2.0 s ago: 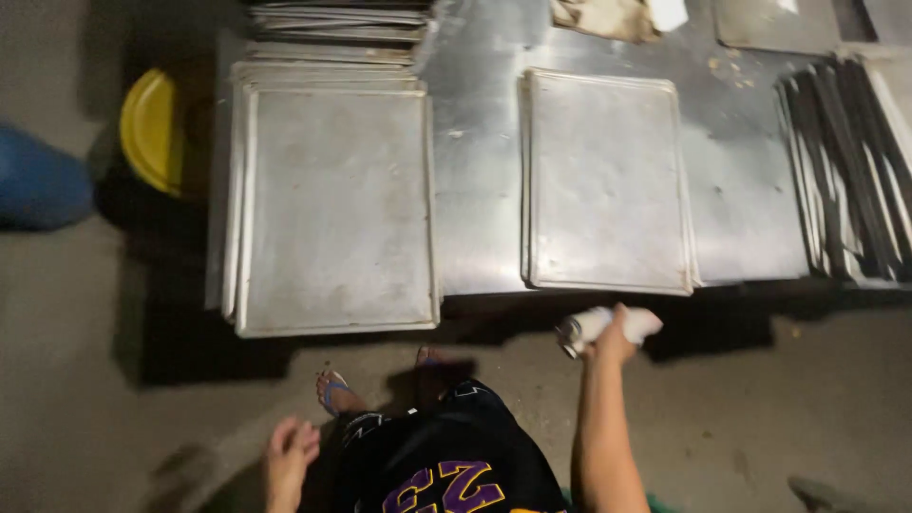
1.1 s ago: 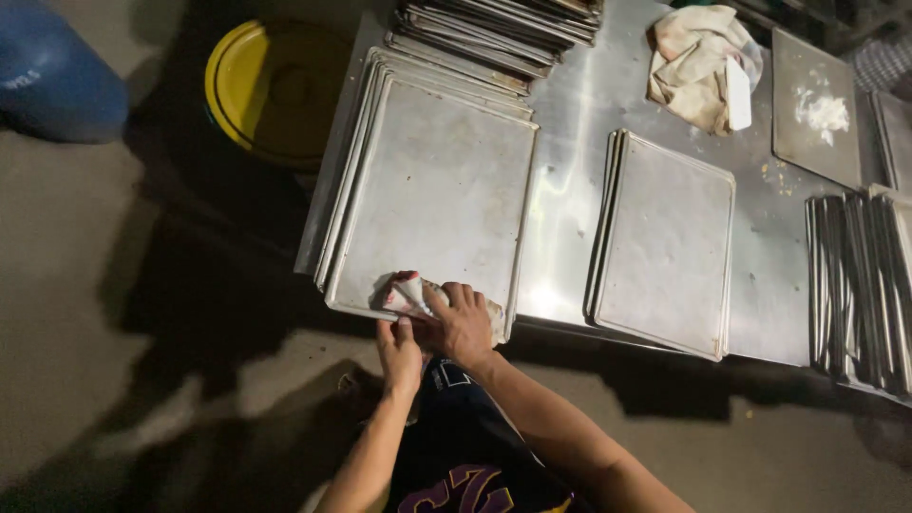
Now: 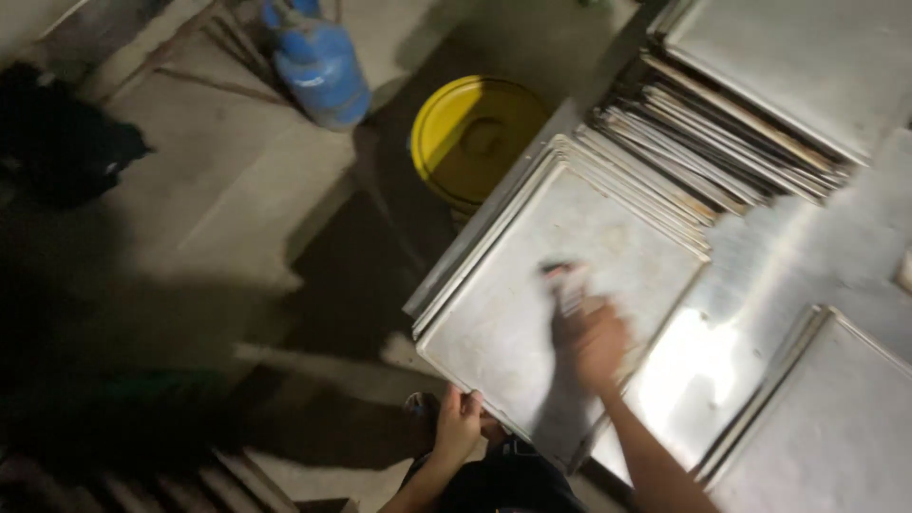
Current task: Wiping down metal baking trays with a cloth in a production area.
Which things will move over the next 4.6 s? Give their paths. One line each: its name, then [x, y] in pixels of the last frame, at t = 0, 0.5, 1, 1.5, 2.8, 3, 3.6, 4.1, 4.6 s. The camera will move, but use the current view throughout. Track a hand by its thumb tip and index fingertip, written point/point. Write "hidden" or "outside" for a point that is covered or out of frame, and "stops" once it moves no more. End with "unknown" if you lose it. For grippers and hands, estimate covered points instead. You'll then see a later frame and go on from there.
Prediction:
white cloth with red trim: [577, 296] [512, 279] [615, 174] [549, 234] [734, 288] [628, 302] [634, 172] [518, 327] [688, 485]
left hand: [479, 393]/[473, 375] [471, 394]/[469, 379] [476, 395]/[471, 379] [486, 399]/[484, 390] [484, 385]/[476, 366] [473, 377]/[463, 357] [467, 374]/[463, 365] [467, 377]/[463, 368] [481, 426]/[484, 405]
right hand: [576, 316]/[602, 305] [497, 292]/[514, 259] [605, 189]/[620, 155] [548, 247]/[546, 223] [716, 289]/[725, 275] [626, 325]/[645, 296] [625, 175]/[637, 150] [518, 347]/[510, 302] [700, 487]/[718, 478]

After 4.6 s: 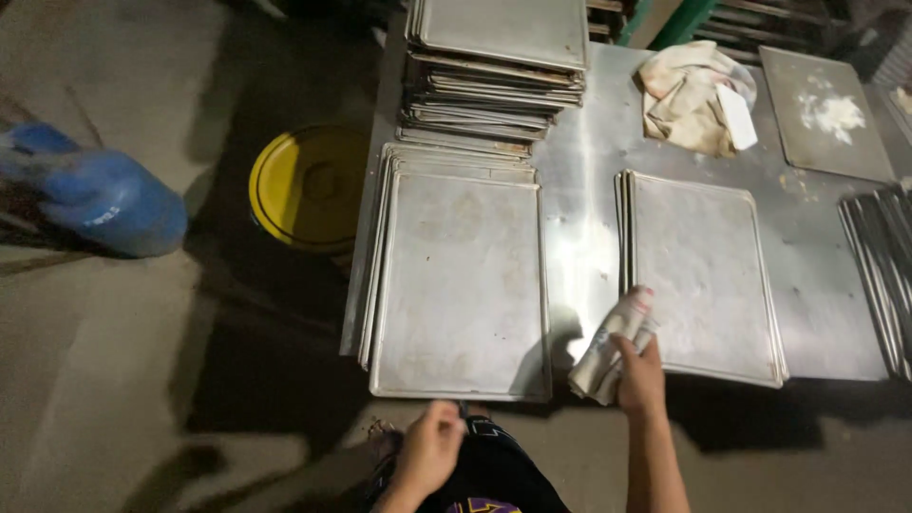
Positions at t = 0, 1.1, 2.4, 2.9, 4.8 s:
white cloth with red trim: [613, 342] [431, 352] [437, 200] [543, 284] [841, 429]
metal baking tray: [462, 285] [422, 289] [451, 346] [454, 240] [701, 263]
left hand: [459, 420]/[452, 403] [403, 384]/[421, 362] [441, 431]/[424, 423] [473, 365]/[466, 349] unknown
right hand: [618, 336]/[626, 323] [452, 378]/[423, 341] [435, 222]/[434, 194] [541, 313]/[537, 307] [824, 390]/[863, 422]

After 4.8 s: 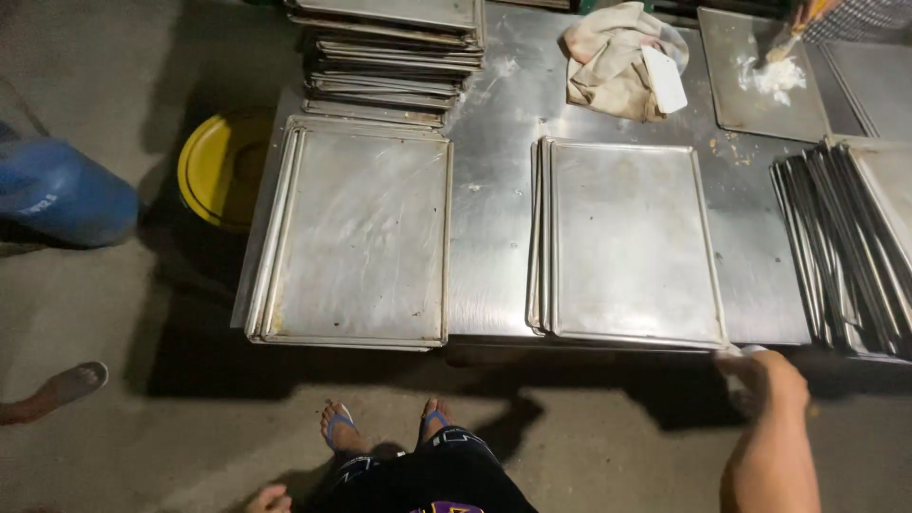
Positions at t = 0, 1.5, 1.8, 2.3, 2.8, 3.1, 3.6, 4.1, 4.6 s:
white cloth with red trim: [740, 373] [348, 262] [365, 183] [395, 131] [290, 324] [296, 227] [311, 114] [282, 305] [380, 323]
metal baking tray: [362, 235] [276, 193] [287, 178] [296, 197] [283, 234] [298, 223] [292, 207] [316, 226] [268, 231]
right hand: [725, 336]/[760, 366] [359, 282]/[342, 252] [379, 201]/[364, 169] [388, 153]/[381, 122] [305, 343]/[289, 316] [305, 240]/[292, 209] [322, 133]/[301, 98] [297, 312]/[291, 290] [381, 337]/[372, 315]

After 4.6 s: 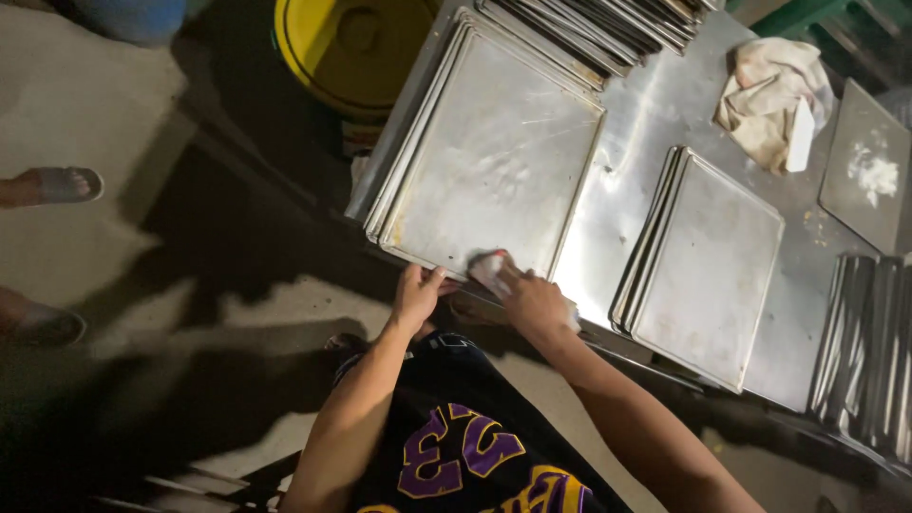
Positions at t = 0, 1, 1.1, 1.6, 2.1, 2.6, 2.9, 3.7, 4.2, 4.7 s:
white cloth with red trim: [506, 281] [613, 122] [613, 112] [476, 212] [538, 51] [575, 55] [523, 99] [601, 308] [572, 304] [677, 328]
metal baking tray: [493, 160] [497, 169] [493, 165] [489, 180] [481, 187] [488, 188] [486, 189] [504, 173] [510, 169] [585, 164]
left hand: [444, 268]/[444, 264] [457, 278]/[440, 265] [453, 278]/[440, 268] [440, 285]/[423, 274] [427, 299]/[417, 286] [438, 289]/[419, 276] [436, 287]/[423, 277] [457, 274]/[444, 269] [485, 295]/[476, 295] [529, 291]/[541, 238]
right hand: [505, 294]/[499, 270] [591, 120]/[597, 120] [595, 120]/[611, 108] [474, 235]/[455, 203] [535, 81]/[522, 50] [566, 77]/[565, 48] [524, 131]/[515, 98] [614, 293]/[616, 278] [596, 285]/[584, 282] [685, 324]/[676, 289]

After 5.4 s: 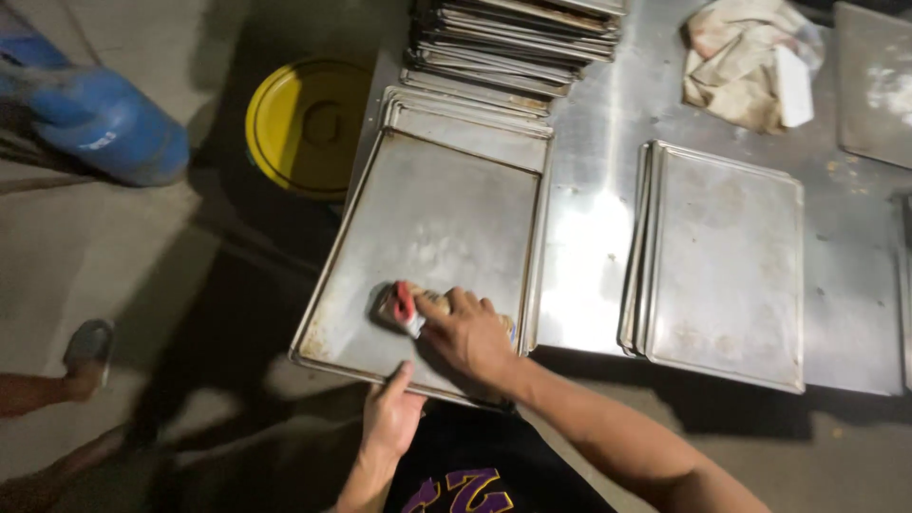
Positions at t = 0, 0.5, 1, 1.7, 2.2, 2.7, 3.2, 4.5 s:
white cloth with red trim: [425, 312] [485, 147] [411, 275] [420, 140] [374, 276] [598, 350] [537, 445] [759, 400]
metal baking tray: [428, 264] [407, 281] [425, 276] [434, 297] [419, 244] [414, 232] [526, 277] [714, 241]
left hand: [402, 364]/[406, 339] [383, 394]/[386, 390] [406, 374]/[405, 347] [411, 382]/[411, 376] [351, 330]/[395, 305] [395, 335]/[406, 327] [524, 410]/[546, 358] [345, 498]/[345, 481]
right hand: [428, 338]/[416, 298] [483, 164]/[478, 132] [428, 297]/[408, 261] [409, 153]/[411, 126] [378, 293]/[376, 253] [604, 334]/[606, 319] [575, 396]/[576, 375] [775, 362]/[787, 380]

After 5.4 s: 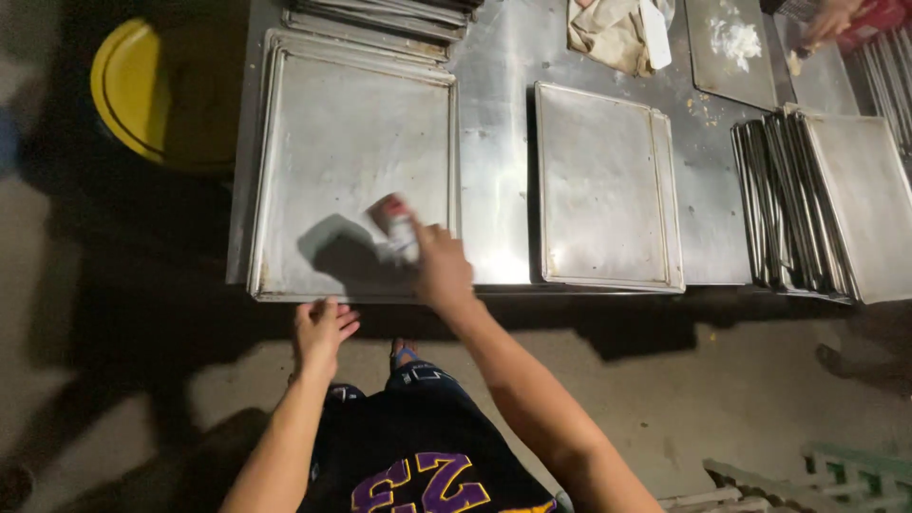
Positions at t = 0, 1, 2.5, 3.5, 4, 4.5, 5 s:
white cloth with red trim: [399, 231] [393, 200] [327, 266] [314, 103] [279, 273] [392, 291] [421, 287]
metal baking tray: [359, 174] [358, 164] [371, 174] [384, 182] [373, 162] [347, 167] [343, 165]
left hand: [333, 300]/[330, 301] [353, 303]/[342, 300] [362, 309]/[338, 294] [372, 299]/[365, 301] [367, 286]/[372, 285] [337, 280]/[338, 274] [359, 281]/[341, 281]
right hand: [406, 274]/[414, 218] [406, 221]/[401, 185] [334, 292]/[311, 260] [309, 116]/[307, 98] [279, 289]/[273, 266] [386, 291]/[393, 276] [413, 290]/[425, 272]

